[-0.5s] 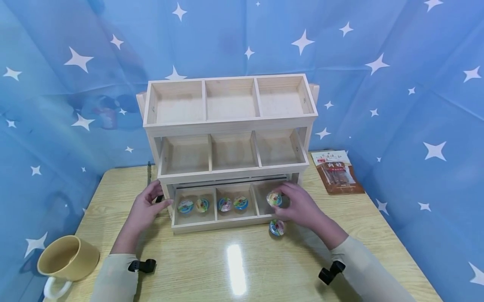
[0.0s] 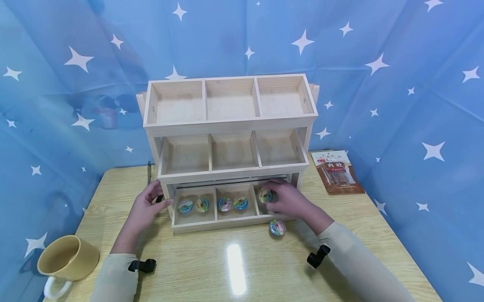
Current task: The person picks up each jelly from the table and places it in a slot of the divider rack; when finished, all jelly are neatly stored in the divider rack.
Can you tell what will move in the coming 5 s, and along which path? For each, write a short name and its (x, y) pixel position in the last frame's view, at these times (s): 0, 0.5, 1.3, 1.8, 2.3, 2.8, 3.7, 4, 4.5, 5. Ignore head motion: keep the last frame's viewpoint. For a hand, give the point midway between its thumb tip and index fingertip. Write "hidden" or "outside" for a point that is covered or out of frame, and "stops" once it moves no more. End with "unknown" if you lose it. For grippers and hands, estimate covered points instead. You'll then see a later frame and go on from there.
pink and blue jelly cup: (277, 227) (277, 227) (277, 227) (277, 227) (276, 227) (276, 228) (280, 220) (281, 205) (279, 199) (277, 198)
right hand: (269, 197) (270, 200) (269, 199) (279, 205) (288, 225) (282, 231) (286, 223) (288, 208) (284, 202) (284, 201)

